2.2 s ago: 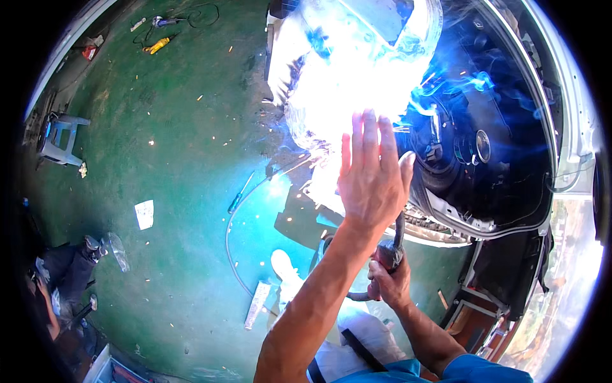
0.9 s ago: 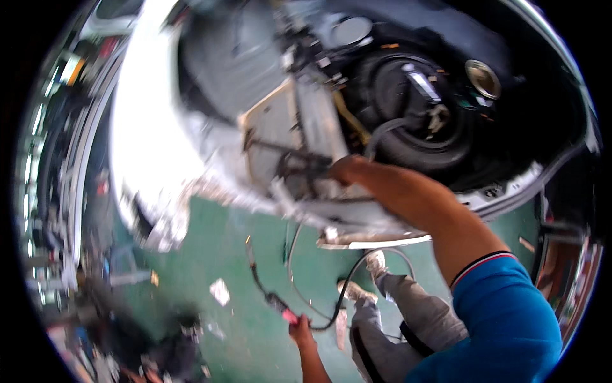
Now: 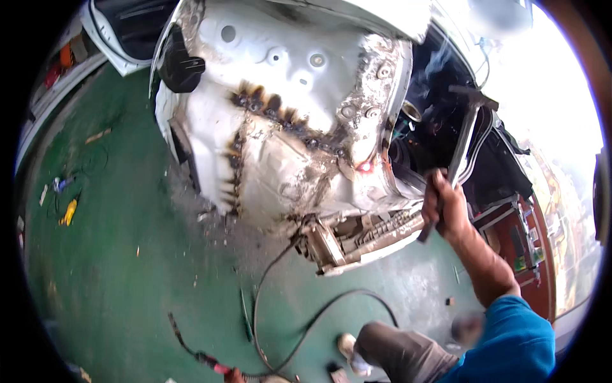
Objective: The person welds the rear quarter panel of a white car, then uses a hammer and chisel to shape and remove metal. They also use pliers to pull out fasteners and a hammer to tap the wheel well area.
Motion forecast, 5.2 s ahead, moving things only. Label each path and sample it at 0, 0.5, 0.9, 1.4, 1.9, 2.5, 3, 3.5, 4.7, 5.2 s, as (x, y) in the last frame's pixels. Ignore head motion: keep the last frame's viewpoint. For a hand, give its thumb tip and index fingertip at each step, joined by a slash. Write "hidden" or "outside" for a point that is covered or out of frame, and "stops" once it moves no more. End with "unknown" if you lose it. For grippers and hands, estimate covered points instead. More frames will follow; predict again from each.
welding torch with red and black handle: (206, 360) (206, 355) (207, 349) (228, 364) (235, 369) (234, 372) (232, 372) (205, 360) hidden hidden
hammer with shiny steel handle: (459, 153) (386, 230) (362, 202) (361, 194) (371, 184) (365, 213) (362, 228) (350, 319) (400, 164) (390, 170)
left hand: (240, 361)/(239, 362) (223, 334)/(220, 334) (232, 346)/(220, 338) (305, 359)/(292, 352) (303, 353)/(290, 345) (312, 352)/(299, 343) (324, 359)/(311, 348) (289, 365)/(279, 362) outside outside
right hand: (438, 170)/(433, 183) (390, 253)/(389, 242) (382, 225)/(394, 214) (383, 218)/(393, 207) (391, 211)/(395, 204) (383, 233)/(393, 221) (382, 249)/(386, 238) (375, 330)/(381, 325) (446, 194)/(405, 180) (448, 208)/(405, 181)

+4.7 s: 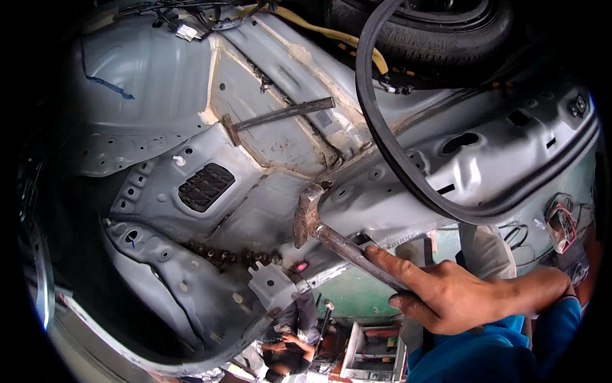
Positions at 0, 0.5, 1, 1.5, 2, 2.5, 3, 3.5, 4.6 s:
hammer with shiny steel handle: (352, 253) (339, 259) (340, 269) (339, 268) (339, 264) (344, 245) (366, 243) (332, 269) (337, 242)
right hand: (403, 307)/(383, 241) (400, 311)/(369, 256) (400, 313)/(372, 267) (400, 314)/(370, 266) (404, 306)/(373, 261) (406, 301)/(384, 248) (401, 308)/(381, 259) (400, 311)/(368, 269) (404, 303)/(376, 244)

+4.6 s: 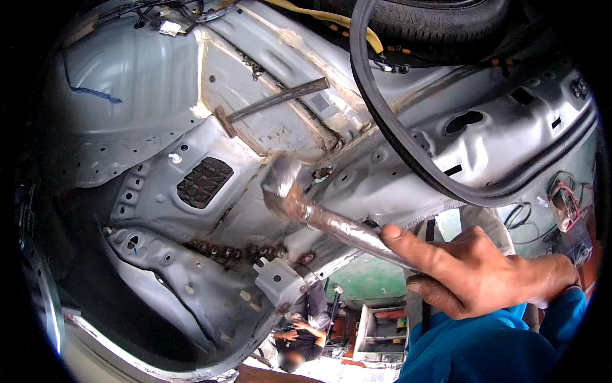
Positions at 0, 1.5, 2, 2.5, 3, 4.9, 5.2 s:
hammer with shiny steel handle: (346, 231) (370, 245) (470, 243) (438, 248) (460, 199) (365, 242) (375, 237)
left hand: (195, 355)/(173, 382) (186, 366)/(169, 370) (181, 365)/(151, 343) (412, 244)/(411, 240) (474, 196)/(473, 195) (485, 179)/(480, 168) (480, 181)/(478, 173)
right hand: (418, 290)/(388, 231) (437, 286)/(406, 240) (470, 289)/(467, 259) (443, 270)/(450, 257) (463, 218)/(471, 207) (398, 266)/(371, 255) (410, 265)/(388, 255)

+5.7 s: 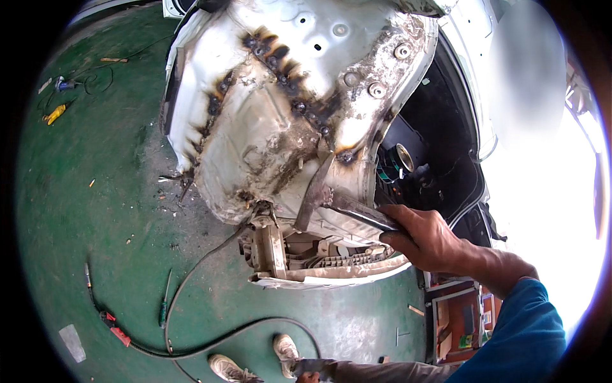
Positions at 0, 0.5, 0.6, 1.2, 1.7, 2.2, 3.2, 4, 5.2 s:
hammer with shiny steel handle: (361, 213) (357, 225) (359, 229) (370, 294) (344, 354) (430, 253) (405, 215) (415, 211) (396, 201)
hammer with dark steel handle: (324, 116) (324, 116) (324, 116) (324, 116) (324, 116) (324, 116) (279, 130) (343, 312) (346, 274)
left hand: (313, 376)/(312, 370) (316, 375)/(314, 373) (315, 373)/(314, 373) (315, 378)/(310, 378) (206, 361)/(205, 363) (396, 339)/(384, 323) (302, 116)/(299, 123) (347, 242)/(340, 256) (348, 194)/(352, 219)
right hand: (384, 246)/(380, 219) (383, 249)/(384, 224) (381, 258)/(382, 237) (376, 314)/(378, 298) (360, 365)/(364, 354) (431, 271)/(426, 274) (408, 229)/(409, 230) (416, 219)/(413, 223) (408, 227)/(395, 186)

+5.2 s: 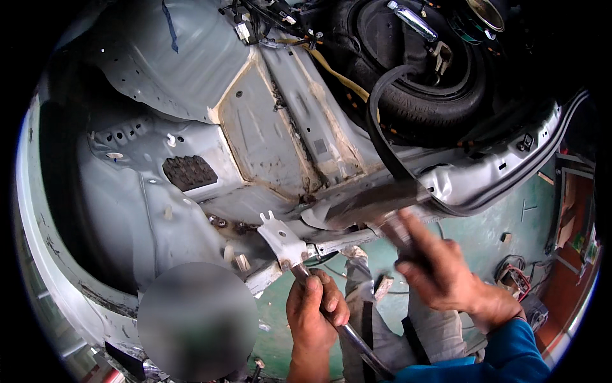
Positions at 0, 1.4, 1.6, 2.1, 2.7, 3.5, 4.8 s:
hammer with shiny steel handle: (397, 235) (381, 206) (386, 192) (372, 229) (389, 179) (401, 258) (406, 259)
hammer with dark steel handle: (325, 308) (341, 312) (343, 311) (348, 312) (351, 312) (340, 309) (332, 307)
left hand: (307, 278)/(327, 278) (311, 287)/(328, 281) (313, 285)/(332, 279) (321, 286)/(332, 279) (318, 285)/(331, 281) (317, 282)/(330, 281) (309, 278)/(325, 272)
right hand: (400, 271)/(403, 209) (392, 257)/(375, 194) (397, 230)/(383, 165) (387, 258)/(364, 208) (396, 225)/(377, 166) (391, 283)/(397, 243) (388, 277)/(395, 246)

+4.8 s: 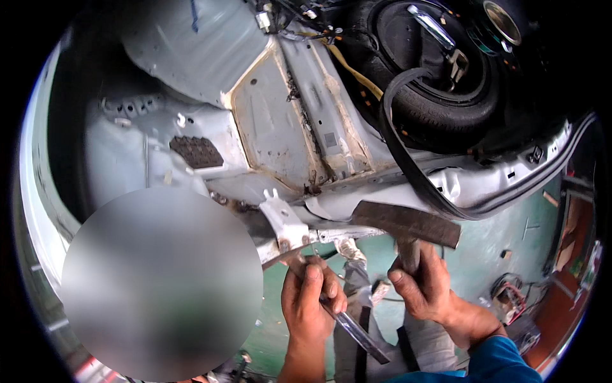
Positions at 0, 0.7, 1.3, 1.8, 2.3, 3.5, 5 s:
hammer with shiny steel handle: (409, 257) (396, 264) (363, 258) (354, 276) (364, 273) (348, 274) (359, 272)
hammer with dark steel handle: (327, 302) (306, 329) (282, 326) (273, 325) (268, 324) (249, 312) (245, 313)
left hand: (306, 267)/(323, 264) (290, 256)/(315, 265) (285, 241)/(297, 256) (305, 248)/(296, 265) (300, 245)/(288, 265) (294, 242)/(295, 263) (287, 239)/(294, 263)
right hand: (389, 275)/(398, 243) (382, 279)/(389, 263) (350, 275)/(365, 266) (337, 290)/(360, 284) (342, 288)/(365, 290) (331, 294)/(354, 295) (344, 292)/(363, 294)

